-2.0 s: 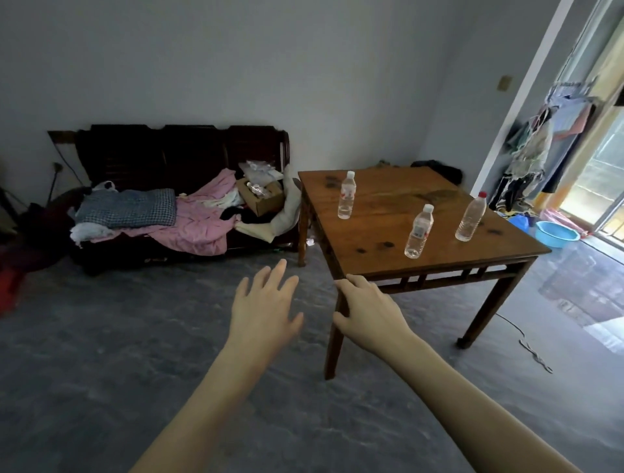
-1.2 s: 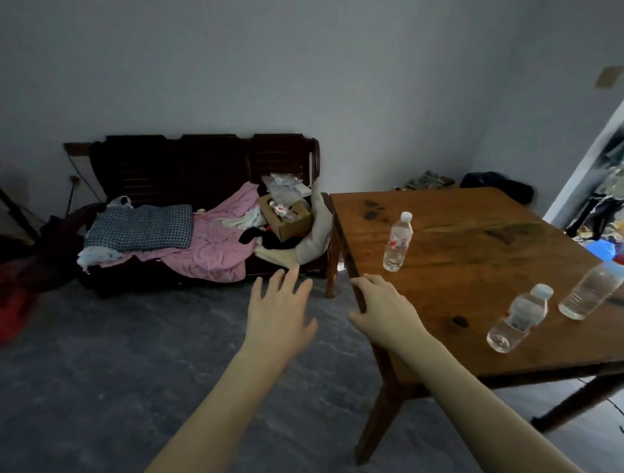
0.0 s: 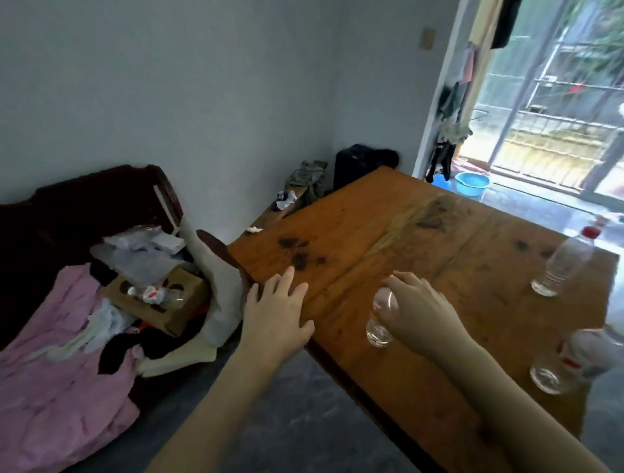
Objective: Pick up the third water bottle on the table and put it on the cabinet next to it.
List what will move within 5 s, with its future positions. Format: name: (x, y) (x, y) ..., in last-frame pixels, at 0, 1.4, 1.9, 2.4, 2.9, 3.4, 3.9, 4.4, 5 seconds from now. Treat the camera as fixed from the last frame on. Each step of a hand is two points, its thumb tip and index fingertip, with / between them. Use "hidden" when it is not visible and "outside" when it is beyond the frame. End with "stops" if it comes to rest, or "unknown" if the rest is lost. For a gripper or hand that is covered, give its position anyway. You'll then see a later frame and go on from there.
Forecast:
clear water bottle with white cap and red label: (382, 318) (391, 311) (410, 270) (426, 257) (479, 295) outside hidden hidden hidden
left hand: (317, 315)/(308, 276) (386, 319)/(402, 301) (415, 276)/(429, 249) (432, 265)/(452, 231) (478, 307)/(517, 272) outside unknown
right hand: (378, 303)/(379, 279) (407, 320)/(426, 310) (421, 309)/(409, 308) (431, 299)/(413, 304) (485, 359)/(457, 350) outside unknown

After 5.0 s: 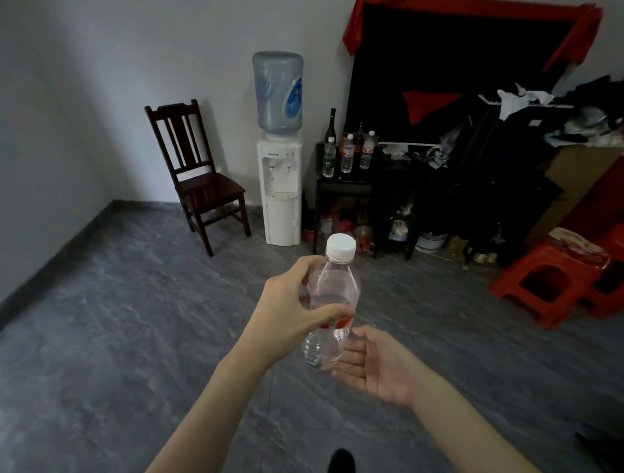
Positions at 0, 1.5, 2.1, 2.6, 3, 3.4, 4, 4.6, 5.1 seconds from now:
clear water bottle with white cap and red label: (331, 302) (337, 125) (345, 110) (355, 95) (346, 82) (335, 94) (330, 137) stops
left hand: (352, 312)/(332, 261) (345, 122)/(340, 116) (349, 109)/(345, 102) (359, 96)/(355, 89) (349, 84)/(346, 76) (338, 98)/(336, 88) (333, 139)/(330, 136) (332, 144)/(330, 139) (326, 110)/(322, 103)
right hand: (347, 334)/(327, 349) (343, 158)/(336, 170) (351, 137)/(343, 144) (361, 123)/(353, 129) (351, 107)/(346, 114) (340, 117)/(336, 125) (332, 153)/(332, 160) (335, 144)/(335, 149) (337, 111)/(337, 111)

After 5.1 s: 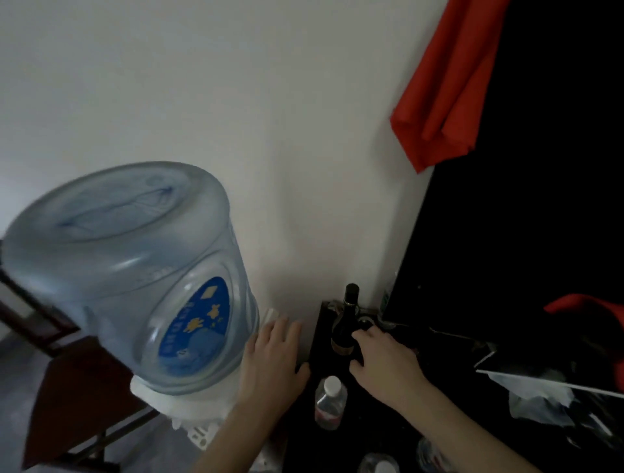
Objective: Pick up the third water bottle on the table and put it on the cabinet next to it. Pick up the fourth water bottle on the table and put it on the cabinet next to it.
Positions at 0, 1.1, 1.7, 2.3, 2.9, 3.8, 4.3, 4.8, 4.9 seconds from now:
left hand: (309, 361)/(301, 317) outside unknown
right hand: (349, 357)/(353, 336) outside unknown

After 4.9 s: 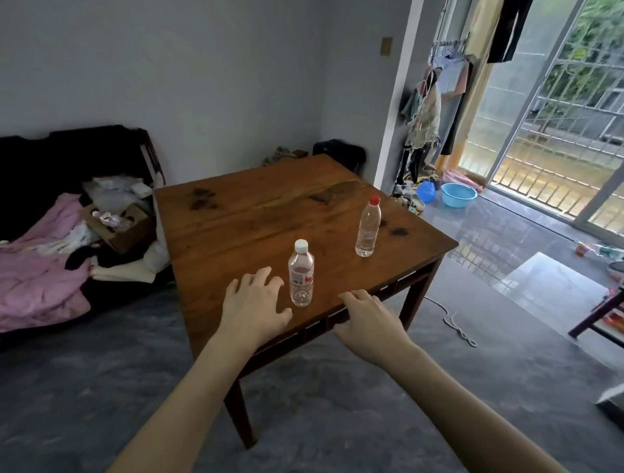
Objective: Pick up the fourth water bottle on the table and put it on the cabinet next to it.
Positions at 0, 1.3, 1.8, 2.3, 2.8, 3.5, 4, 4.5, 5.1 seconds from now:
clear water bottle with white cap and red label: (301, 274) (301, 271) (302, 237) (321, 203) (352, 193) (491, 215) outside hidden hidden
left hand: (294, 305)/(283, 276) (308, 280)/(304, 248) (312, 245)/(301, 218) (331, 213)/(322, 181) (363, 203)/(357, 172) (495, 220)/(507, 192) outside unknown
right hand: (336, 320)/(338, 300) (317, 280)/(318, 273) (319, 277)/(316, 277) (336, 238)/(322, 246) (369, 229)/(353, 236) (478, 268)/(457, 264) outside unknown

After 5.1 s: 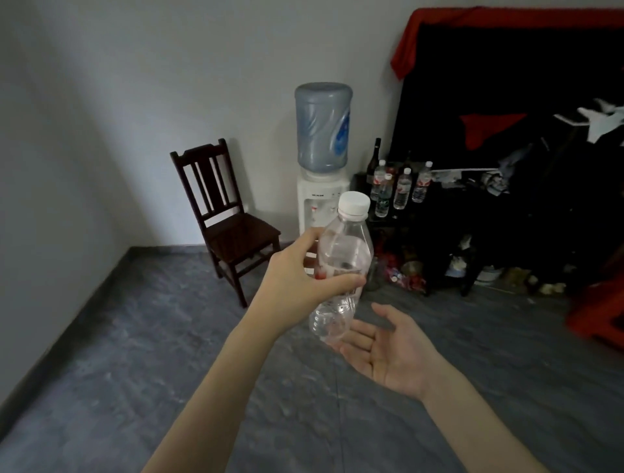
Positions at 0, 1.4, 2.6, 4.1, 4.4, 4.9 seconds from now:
clear water bottle with white cap and red label: (341, 267) (423, 168) (406, 132) (404, 132) (403, 143) (402, 166)
left hand: (362, 281)/(343, 242) (431, 167)/(421, 142) (408, 131)/(409, 116) (408, 128)/(403, 122) (407, 138)/(402, 132) (406, 159)/(400, 155)
right hand: (366, 306)/(333, 325) (431, 207)/(409, 217) (414, 158)/(401, 164) (411, 146)/(406, 155) (408, 157)/(405, 162) (402, 180)/(400, 186)

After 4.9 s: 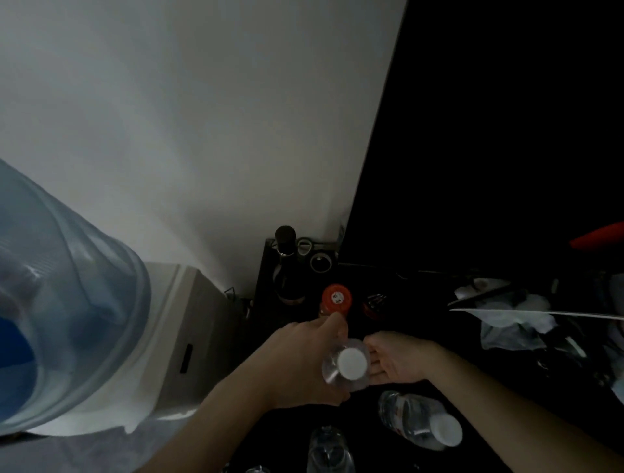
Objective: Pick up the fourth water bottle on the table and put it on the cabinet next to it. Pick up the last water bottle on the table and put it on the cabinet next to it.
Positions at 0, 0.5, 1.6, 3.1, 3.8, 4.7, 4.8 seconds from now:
clear water bottle with white cap and red label: (346, 366) (343, 365) (354, 358) outside outside hidden hidden
left hand: (351, 393)/(344, 339) (344, 383)/(342, 340) (355, 374)/(350, 332) outside/(193, 366) outside unknown
right hand: (358, 352)/(349, 363) (349, 367)/(343, 370) (409, 353)/(418, 302) outside/(343, 388) outside unknown

